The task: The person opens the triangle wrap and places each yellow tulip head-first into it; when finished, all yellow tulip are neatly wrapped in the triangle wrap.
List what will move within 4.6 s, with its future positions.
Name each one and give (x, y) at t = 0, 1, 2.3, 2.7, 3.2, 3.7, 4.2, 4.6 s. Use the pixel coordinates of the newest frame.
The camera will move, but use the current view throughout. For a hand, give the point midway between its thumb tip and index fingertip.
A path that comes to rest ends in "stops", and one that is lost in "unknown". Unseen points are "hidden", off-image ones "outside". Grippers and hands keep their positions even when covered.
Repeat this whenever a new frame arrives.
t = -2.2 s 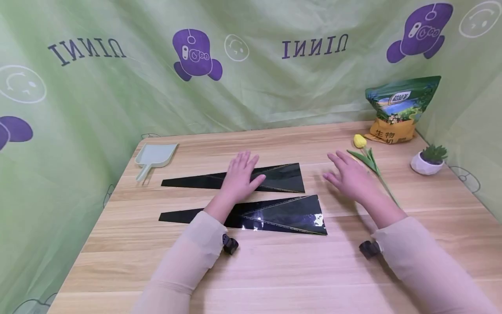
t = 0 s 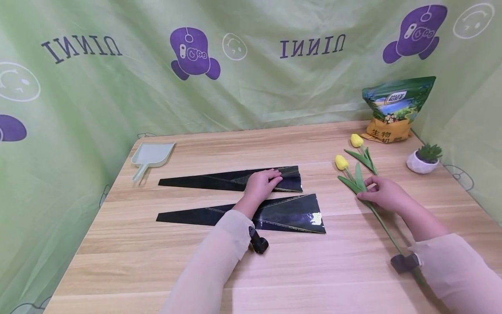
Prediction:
yellow tulip: (366, 200) (362, 168) (362, 153) (353, 157) (329, 166) (314, 169) (303, 171) (303, 171)
right hand: (362, 193) (363, 150) (388, 145) (376, 149) (350, 158) (332, 162) (318, 167) (320, 165)

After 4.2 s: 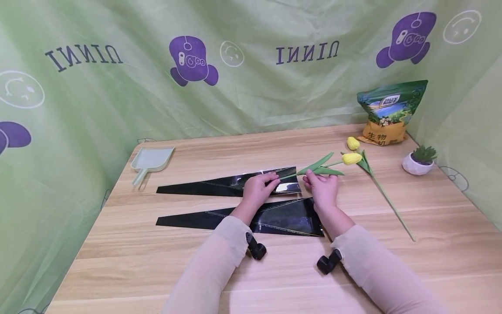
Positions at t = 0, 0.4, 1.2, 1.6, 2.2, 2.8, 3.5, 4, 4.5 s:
yellow tulip: (300, 174) (299, 173) (299, 174) (290, 176) (284, 177) (284, 178) (284, 179) (279, 181) (264, 183)
right hand: (315, 169) (317, 168) (334, 165) (324, 168) (319, 169) (325, 167) (332, 168) (328, 174) (312, 176)

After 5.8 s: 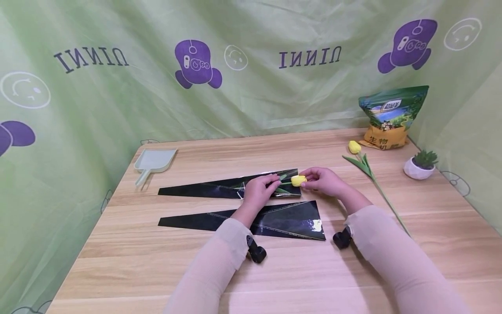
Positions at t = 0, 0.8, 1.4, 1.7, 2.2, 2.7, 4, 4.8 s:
yellow tulip: (249, 186) (243, 187) stops
left hand: (281, 180) (282, 180) (282, 182) (282, 181) (280, 178) (279, 185) (303, 215) (301, 219)
right hand: (302, 181) (292, 184) (292, 184) (296, 183) (311, 184) (336, 182) (384, 190) (382, 191)

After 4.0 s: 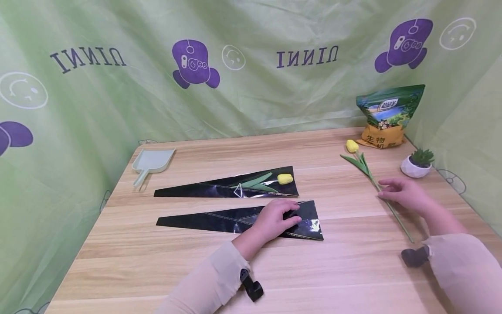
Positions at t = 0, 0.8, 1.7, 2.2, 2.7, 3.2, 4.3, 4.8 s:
yellow tulip: (371, 178) (371, 178) (367, 178) (367, 171) (371, 161) (376, 165) (375, 172) (363, 182)
right hand: (381, 189) (379, 189) (375, 188) (372, 181) (370, 174) (369, 175) (364, 177) (349, 189)

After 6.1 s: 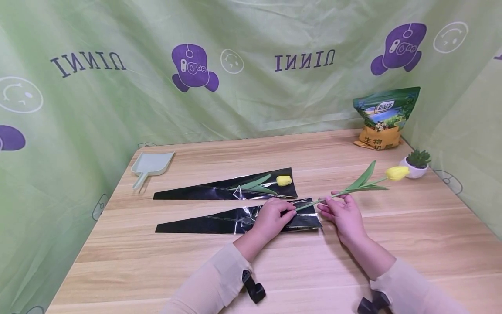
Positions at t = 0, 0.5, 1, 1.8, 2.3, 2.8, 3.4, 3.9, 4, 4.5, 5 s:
yellow tulip: (344, 192) (344, 194) (342, 197) (344, 197) (340, 198) (323, 199) (322, 201) (321, 201) (321, 201) (318, 202) (306, 206)
right hand: (330, 196) (330, 197) (327, 200) (343, 193) (339, 194) (324, 196) (328, 195) (344, 190) (346, 190) (343, 191) (330, 196)

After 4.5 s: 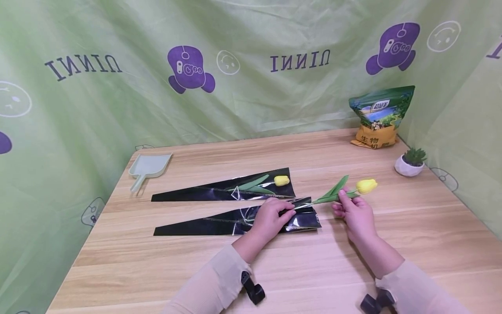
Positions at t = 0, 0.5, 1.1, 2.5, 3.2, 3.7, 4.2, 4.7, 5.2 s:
yellow tulip: (316, 201) (304, 205) (294, 208) (293, 207) (293, 209) (290, 210) (277, 214) (267, 216) (260, 216)
right hand: (341, 190) (328, 196) (316, 202) (326, 200) (338, 200) (340, 203) (327, 210) (319, 213) (312, 215)

